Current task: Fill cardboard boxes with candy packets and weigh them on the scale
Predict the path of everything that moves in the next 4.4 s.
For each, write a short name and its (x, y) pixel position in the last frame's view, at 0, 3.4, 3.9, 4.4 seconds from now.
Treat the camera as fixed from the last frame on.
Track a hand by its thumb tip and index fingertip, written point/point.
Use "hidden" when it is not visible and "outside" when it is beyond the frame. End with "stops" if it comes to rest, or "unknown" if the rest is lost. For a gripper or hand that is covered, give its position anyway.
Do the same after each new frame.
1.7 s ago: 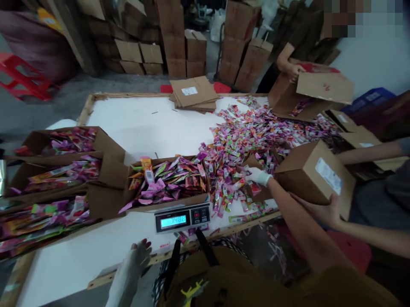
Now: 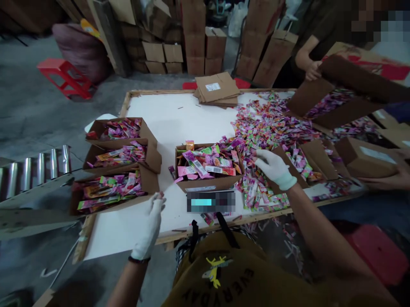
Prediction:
open cardboard box of candy packets: (298, 165) (304, 181) (215, 163) (213, 174)
left hand: (161, 196)/(162, 194) (262, 159)/(264, 164) unknown
right hand: (254, 160)/(251, 155) (313, 203)/(307, 199) (242, 170)/(240, 157) (266, 152)/(262, 144)

